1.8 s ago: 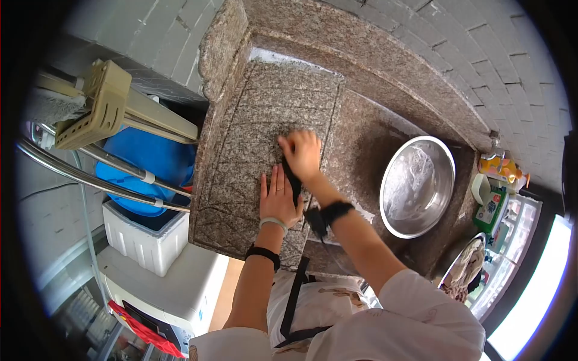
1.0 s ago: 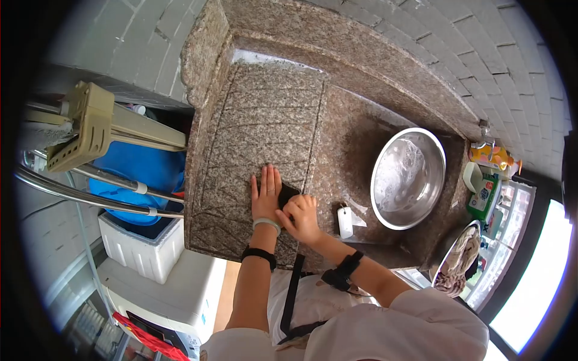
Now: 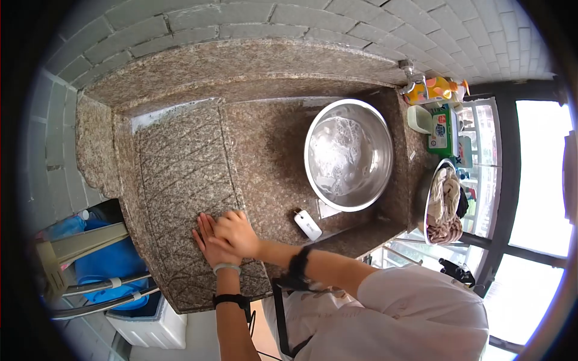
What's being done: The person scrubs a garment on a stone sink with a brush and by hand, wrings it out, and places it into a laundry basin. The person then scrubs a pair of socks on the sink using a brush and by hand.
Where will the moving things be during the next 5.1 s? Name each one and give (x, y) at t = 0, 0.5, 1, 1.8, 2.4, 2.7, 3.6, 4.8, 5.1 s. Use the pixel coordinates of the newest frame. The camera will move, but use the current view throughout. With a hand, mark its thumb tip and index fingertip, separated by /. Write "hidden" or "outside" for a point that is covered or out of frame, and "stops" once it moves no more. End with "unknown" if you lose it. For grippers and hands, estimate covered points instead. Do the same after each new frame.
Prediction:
black sock with olive toe: (226, 233) (227, 233) (227, 232) (231, 227) (238, 227) (230, 202) (226, 204) (229, 233) (224, 225)
black sock with olive toe: (224, 233) (224, 232) (225, 231) (228, 226) (233, 227) (223, 203) (207, 209) (229, 235) (221, 226)
right hand: (209, 234)/(215, 227) (211, 236)/(215, 228) (203, 205)/(200, 184) (230, 227)/(226, 213) (246, 236)/(240, 215) (237, 167)/(236, 153) (260, 204)/(241, 220) (212, 226)/(213, 218) (197, 207)/(202, 207)

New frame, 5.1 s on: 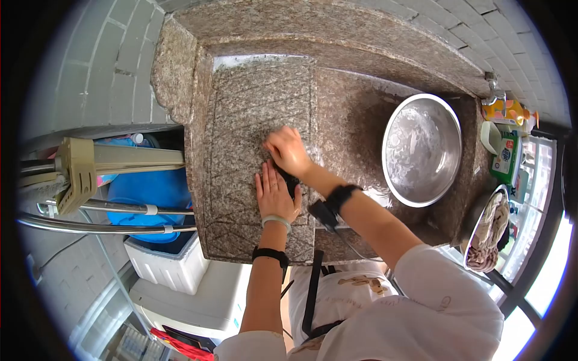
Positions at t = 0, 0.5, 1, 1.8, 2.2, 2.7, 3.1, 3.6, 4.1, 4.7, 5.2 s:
black sock with olive toe: (290, 180) (287, 172) (288, 173) hidden hidden (291, 186) (291, 181) (291, 176) (311, 191) (303, 164) (296, 164)
black sock with olive toe: (287, 180) (284, 171) (286, 172) hidden hidden (289, 185) (289, 180) (289, 175) (308, 192) (298, 164) (292, 166)
left hand: (296, 187)/(275, 165) (297, 185)/(275, 163) (295, 192)/(276, 163) (297, 185)/(279, 161) (298, 184)/(280, 158) (290, 181)/(278, 158) (296, 189)/(283, 161) (289, 190)/(282, 168) (289, 197)/(286, 189) (291, 162)/(270, 145) (300, 196)/(294, 193)
right hand: (269, 154)/(274, 155) (265, 136)/(269, 136) (265, 134)/(267, 128) (263, 162)/(269, 156) (282, 171)/(288, 166) (278, 205)/(291, 212) (273, 166)/(283, 174) (289, 140)/(296, 143) (332, 186)/(327, 184) (371, 184)/(366, 173) (407, 147)/(398, 146)

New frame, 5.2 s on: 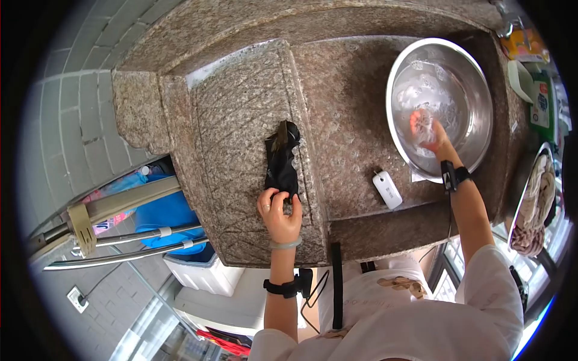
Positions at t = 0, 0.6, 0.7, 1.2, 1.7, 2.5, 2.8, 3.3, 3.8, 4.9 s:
black sock with olive toe: (284, 162) (259, 148) (257, 147) (281, 153) (271, 176) (283, 175) (268, 162) (275, 178) hidden hidden
black sock with olive toe: (279, 166) (254, 152) (252, 151) (276, 157) (267, 178) (280, 176) (266, 163) (273, 179) hidden hidden
left hand: (295, 197)/(287, 195) (255, 168)/(238, 171) (260, 177)/(243, 178) (288, 179)/(257, 163) (285, 179)/(255, 164) (285, 180)/(259, 162) (288, 182)/(256, 161) (288, 179)/(259, 162) (287, 176)/(256, 157) (288, 180)/(267, 155)
right hand: (425, 109)/(413, 110) (424, 102)/(412, 97) (444, 104)/(437, 99) (303, 157)/(290, 163) (261, 196)/(267, 193) (263, 176)/(264, 170) (231, 127)/(234, 124) (235, 148)/(240, 140) (242, 162)/(252, 158) (253, 161)/(265, 162)

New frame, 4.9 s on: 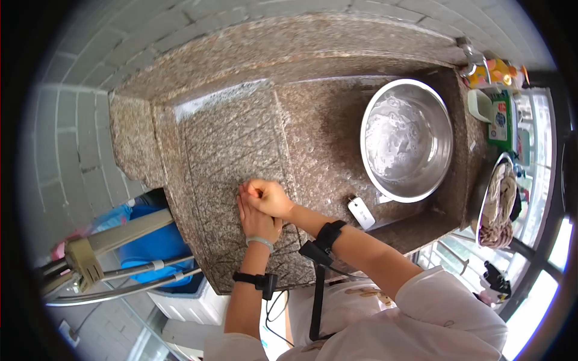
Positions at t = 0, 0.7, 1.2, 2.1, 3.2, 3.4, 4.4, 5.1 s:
black sock with olive toe: hidden (291, 227) (308, 220) (285, 223) (276, 223) (284, 222) (285, 237) (289, 235)
black sock with olive toe: hidden (291, 228) (305, 223) (276, 230) (270, 235) (279, 224) (285, 264) (285, 261)
left hand: (277, 211)/(257, 189) (280, 235)/(287, 226) (278, 242)/(269, 226) (232, 251)/(224, 246) (249, 246)/(244, 238) (268, 246)/(262, 239) (282, 253)/(270, 243) (272, 253)/(264, 246)
right hand: (248, 196)/(259, 196) (300, 244)/(291, 224) (339, 202)/(330, 185) (322, 186)/(313, 190) (316, 198)/(318, 187) (292, 250)/(292, 233) (306, 226)/(295, 229) (314, 232)/(311, 226)

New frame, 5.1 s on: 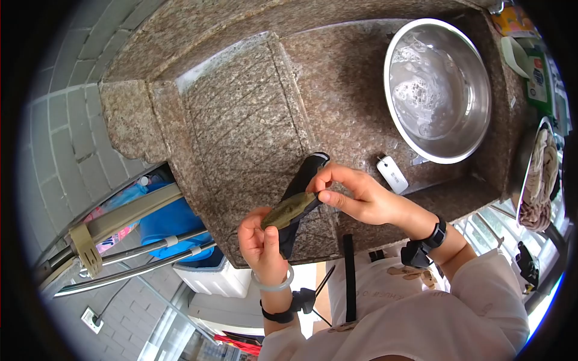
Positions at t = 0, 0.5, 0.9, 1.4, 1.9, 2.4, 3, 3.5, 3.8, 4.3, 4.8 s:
black sock with olive toe: (294, 204) (308, 191) (303, 197) (312, 195) (298, 217) (245, 248) (245, 156) stops
black sock with olive toe: (287, 236) (299, 229) (284, 221) (286, 230) (288, 209) (270, 220) (268, 232) (249, 229) (244, 217) (227, 205) (237, 198)
left hand: (270, 227)/(262, 218) (294, 231)/(274, 214) (306, 217)/(289, 202) (305, 218)/(288, 217) (294, 240)/(279, 229) (293, 256)/(286, 243) (254, 222)/(238, 202) (220, 248)/(195, 233) (211, 237)/(195, 229) (223, 232)/(211, 222) (248, 226)/(240, 221)
right hand: (321, 200)/(319, 191) (313, 167)/(307, 164) (310, 177)/(300, 178) (325, 166)/(313, 165) (306, 218)/(299, 210) (259, 279)/(256, 268) (278, 124)/(284, 104) (271, 219)/(268, 211) (266, 213)/(263, 199) (235, 216)/(236, 208) (239, 214)/(240, 218)

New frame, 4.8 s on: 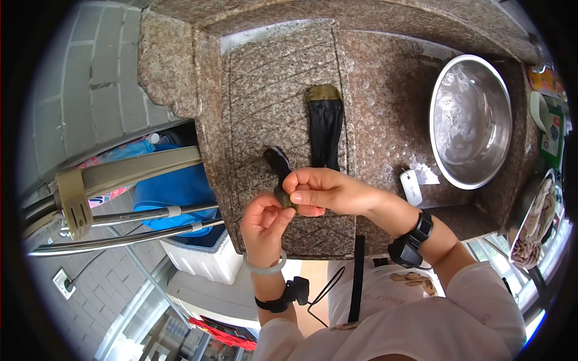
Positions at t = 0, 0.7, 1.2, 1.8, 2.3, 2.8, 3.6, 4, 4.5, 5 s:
black sock with olive toe: (282, 176) (273, 196) (288, 193) (291, 212) (294, 183) (287, 154) stops
white scrub brush: (411, 187) (411, 187) (411, 187) (411, 187) (411, 187) (409, 187) (479, 107) (465, 105) (376, 135) (284, 107)
left hand: (289, 210)/(281, 202) (238, 225)/(243, 196) (267, 218)/(267, 195) (280, 224)/(269, 205) (289, 212)/(282, 197) (304, 200)/(300, 184) (333, 197)/(327, 176) (332, 204)/(330, 184) (341, 203)/(336, 182) (346, 211)/(336, 186)
right hand: (293, 194)/(290, 198) (286, 187)/(285, 181) (300, 173)/(295, 169) (286, 217)/(278, 203) (289, 142)/(283, 141) (401, 188)/(408, 159) (473, 102)/(479, 91) (458, 105)/(466, 92) (403, 116)/(374, 106) (313, 119)/(290, 109)

